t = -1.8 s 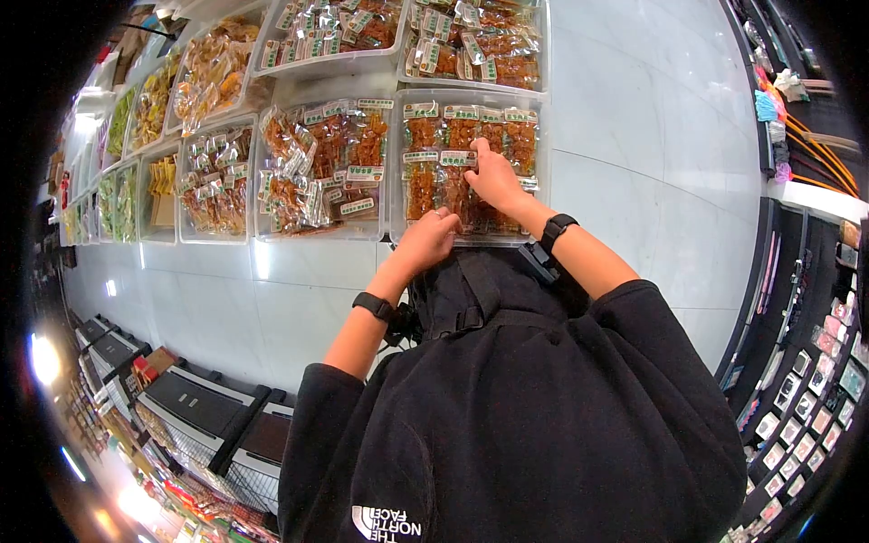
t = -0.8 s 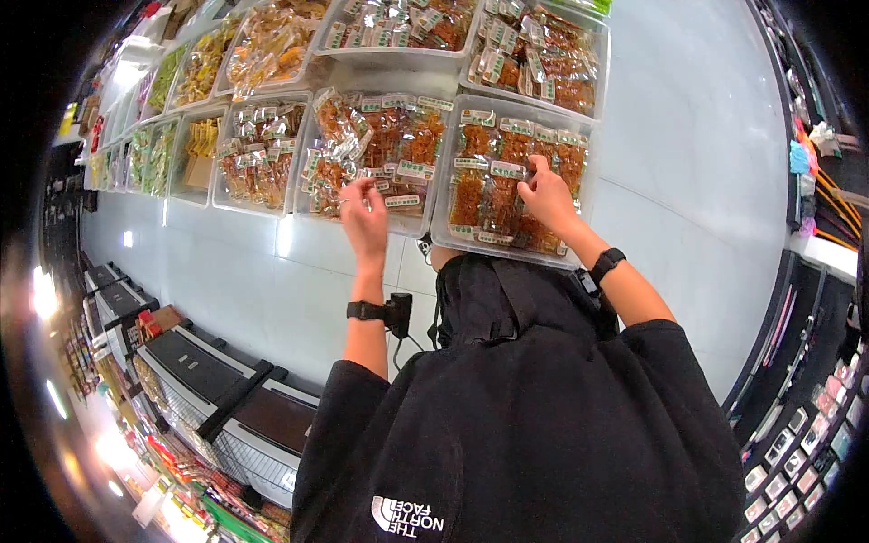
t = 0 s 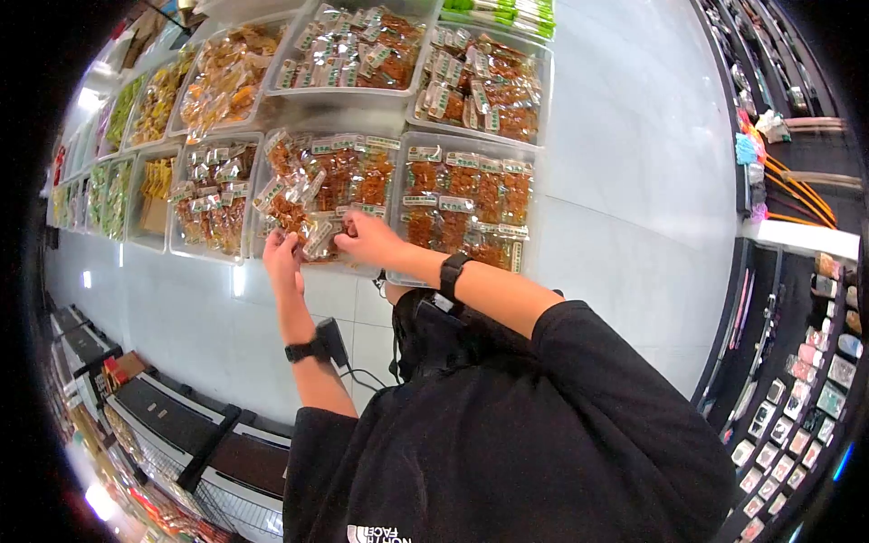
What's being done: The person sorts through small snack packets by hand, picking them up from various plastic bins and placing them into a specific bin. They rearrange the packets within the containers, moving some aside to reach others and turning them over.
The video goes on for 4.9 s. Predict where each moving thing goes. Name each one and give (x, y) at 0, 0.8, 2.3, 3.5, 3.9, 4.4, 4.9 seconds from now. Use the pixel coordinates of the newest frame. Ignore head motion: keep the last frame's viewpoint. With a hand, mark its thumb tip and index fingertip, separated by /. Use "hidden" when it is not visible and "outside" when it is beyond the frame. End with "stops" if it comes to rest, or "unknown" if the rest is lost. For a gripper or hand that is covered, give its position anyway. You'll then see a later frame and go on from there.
clear packet of red-brown snack: (316, 236) (493, 243) (490, 246) (463, 248) stops
left hand: (294, 232)/(293, 223) (455, 253)/(452, 238) (445, 257)/(449, 245) (396, 241)/(397, 231) (390, 235)/(388, 231) (385, 224)/(395, 221) (395, 250)/(396, 231)
right hand: (340, 232)/(348, 216) (500, 213)/(499, 210) (499, 211)/(506, 197) (413, 202)/(416, 186) (403, 210)/(409, 205) (423, 255)/(427, 251) (428, 195)/(445, 170)

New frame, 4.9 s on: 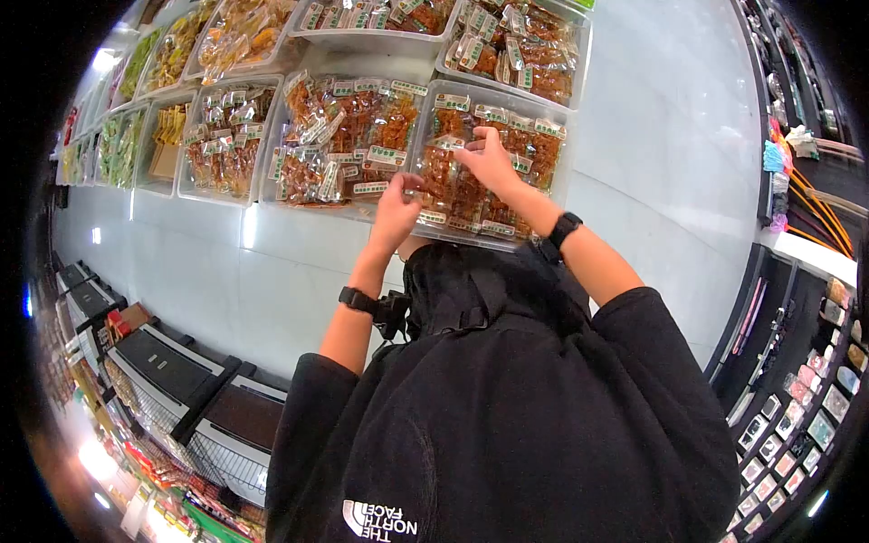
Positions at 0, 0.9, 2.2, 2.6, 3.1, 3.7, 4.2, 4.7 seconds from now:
clear packet of red-brown snack: (501, 208) (501, 208) (501, 208) (501, 208) (501, 208) (501, 208) (527, 193) (527, 194)
clear packet of orange-brown snack: (440, 181) (432, 160) (439, 176) stops
left hand: (416, 199)/(419, 180) (410, 189)/(420, 169) (450, 222)/(454, 217) (452, 219)/(446, 213) (468, 226)/(473, 216) (476, 218)/(482, 208) (486, 219)/(497, 210) (482, 221)/(496, 210)
right hand: (456, 146)/(476, 123) (462, 125)/(458, 122) (461, 143)/(452, 134) (464, 135)/(462, 124) (488, 152)/(491, 143) (523, 149)/(522, 138) (517, 155)/(519, 152) (524, 155)/(522, 155)

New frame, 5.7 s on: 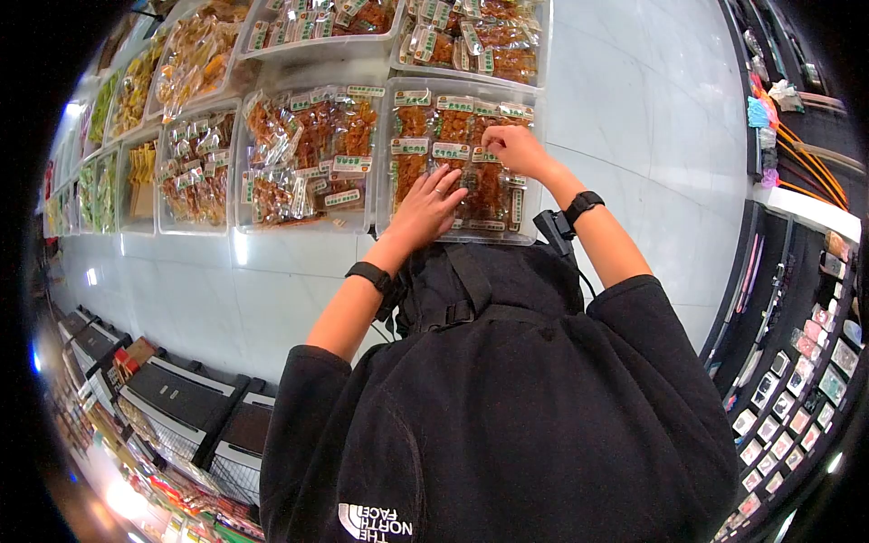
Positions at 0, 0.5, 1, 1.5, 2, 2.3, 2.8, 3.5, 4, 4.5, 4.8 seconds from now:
clear packet of orange-red snack: hidden hidden hidden hidden (270, 193) (266, 194) (382, 210) (506, 173) (528, 190) (522, 190) (520, 185)
left hand: (450, 211)/(463, 186) (450, 210)/(465, 177) (449, 212)/(470, 185) (444, 209)/(461, 187) (304, 195)/(285, 185) (283, 197)/(281, 199) (335, 174)/(340, 171) (443, 166)/(445, 166) (503, 225)/(507, 220) (504, 229)/(514, 225) (495, 227)/(506, 223)
right hand: (494, 141)/(488, 140) (488, 144)/(485, 140) (491, 144)/(483, 140) (489, 147)/(483, 138) (460, 154)/(454, 141) (419, 169)/(416, 164) (426, 186)/(406, 164) (530, 168)/(528, 163) (541, 165)/(538, 150) (535, 153)/(532, 150) (532, 148)/(528, 148)

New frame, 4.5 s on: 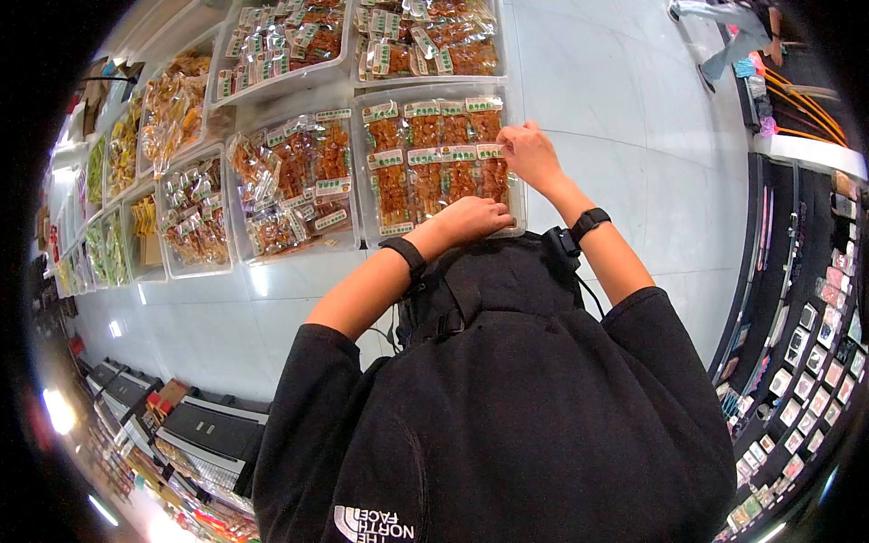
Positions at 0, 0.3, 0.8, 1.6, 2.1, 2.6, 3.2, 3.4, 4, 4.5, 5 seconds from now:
clear packet of orange-red snack: (494, 182) (492, 177) (492, 174) (480, 177) (472, 164) (472, 164) (472, 164) hidden hidden hidden hidden
clear packet of orange snack: hidden hidden (260, 164) (250, 168) (248, 164) (372, 156) (407, 137) (390, 138) (380, 142) (380, 141) (381, 148)
left hand: (491, 224)/(501, 217) (482, 224)/(493, 217) (482, 218)/(497, 214) (273, 197)/(255, 192) (270, 185)/(263, 181) (383, 192)/(386, 185) (398, 191)/(402, 180) (381, 185)/(382, 177) (378, 188)/(379, 177) (395, 189)/(395, 168) (307, 184)/(295, 164)
right hand: (507, 142)/(503, 140) (503, 138)/(499, 138) (505, 142)/(500, 139) (494, 143)/(491, 141) (403, 163)/(403, 162) (379, 140)/(368, 149) (405, 142)/(409, 128) (392, 139)/(399, 124) (391, 128)/(400, 111) (395, 124)/(406, 115) (373, 131)/(374, 131)

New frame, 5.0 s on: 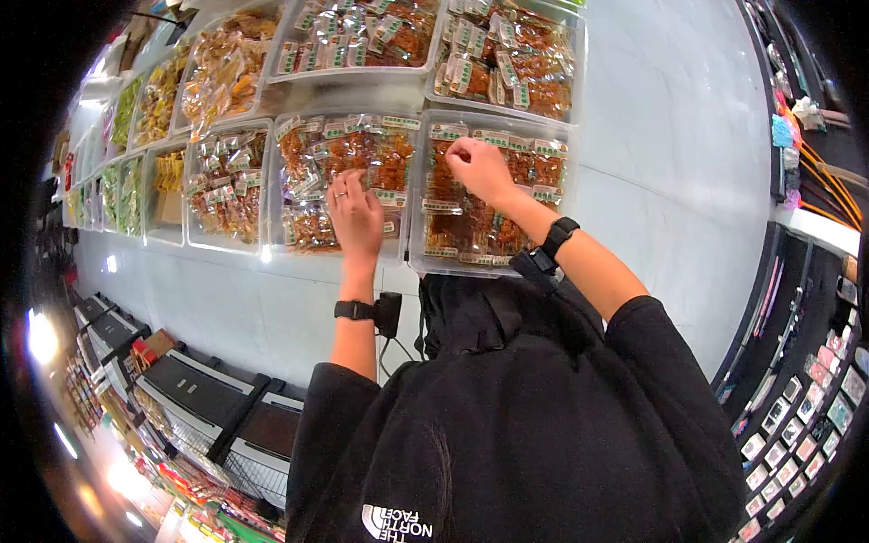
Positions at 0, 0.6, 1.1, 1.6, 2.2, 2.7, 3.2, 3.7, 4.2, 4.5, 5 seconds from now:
clear packet of orange snack: (392, 160) (393, 164) (391, 162) (402, 177) (503, 202) (486, 169) stops
clear packet of orange snack: hidden hidden hidden hidden hidden hidden (390, 164) (390, 164) (385, 165) (385, 169) (444, 227)
left hand: (368, 190)/(361, 167) (385, 195)/(359, 187) (388, 197)/(368, 203) (367, 187)/(362, 188) (472, 180)/(467, 158) (473, 229)/(483, 203) (465, 224)/(477, 206) (359, 191)/(345, 177) (376, 194)/(361, 194) (360, 198)/(358, 196) (416, 205)/(416, 208)
right hand: (449, 156)/(448, 155) (413, 141)/(417, 111) (409, 147)/(412, 118) (461, 169)/(466, 149) (508, 187)/(512, 180) (491, 158)/(506, 147) (496, 167)/(520, 136) (466, 188)/(468, 174) (405, 159)/(404, 128) (402, 139)/(408, 114) (476, 225)/(468, 226)

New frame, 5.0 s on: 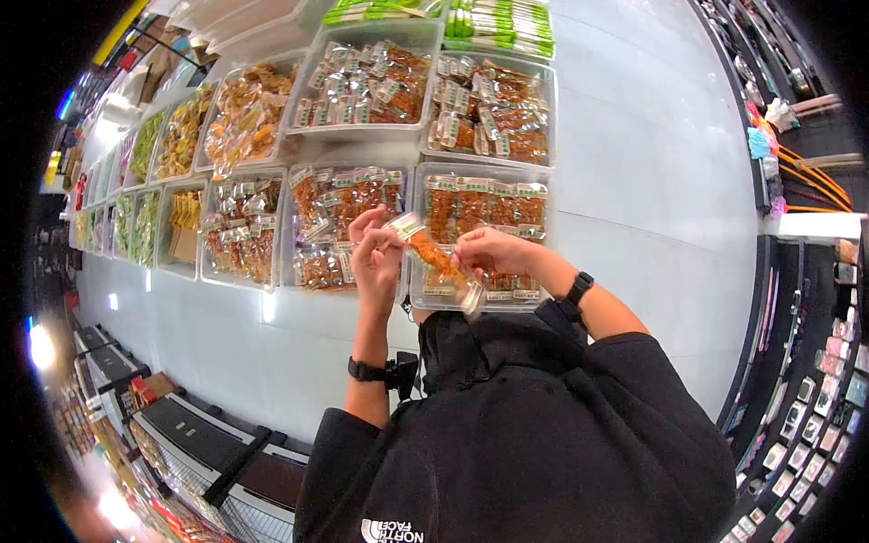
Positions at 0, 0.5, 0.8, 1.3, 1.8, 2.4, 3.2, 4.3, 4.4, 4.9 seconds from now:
clear packet of orange snack: (433, 257) (504, 234) (498, 217) stops
clear packet of red-brown snack: hidden hidden hidden hidden (366, 207) (362, 210) (433, 217) (529, 252) stops
left hand: (407, 235)/(407, 237) (487, 263)/(486, 243) (488, 256)/(486, 237) (490, 258)/(492, 240) (450, 242)/(454, 228) (366, 230)/(349, 234) (450, 258)/(447, 246) (519, 271)/(512, 272) (518, 271)/(510, 271) (517, 267)/(505, 268)
right hand: (459, 251)/(453, 254) (509, 222)/(513, 216) (506, 213)/(514, 199) (510, 215)/(528, 199) (513, 215)/(523, 215) (402, 232)/(401, 220) (439, 215)/(442, 203) (548, 228)/(551, 226) stops

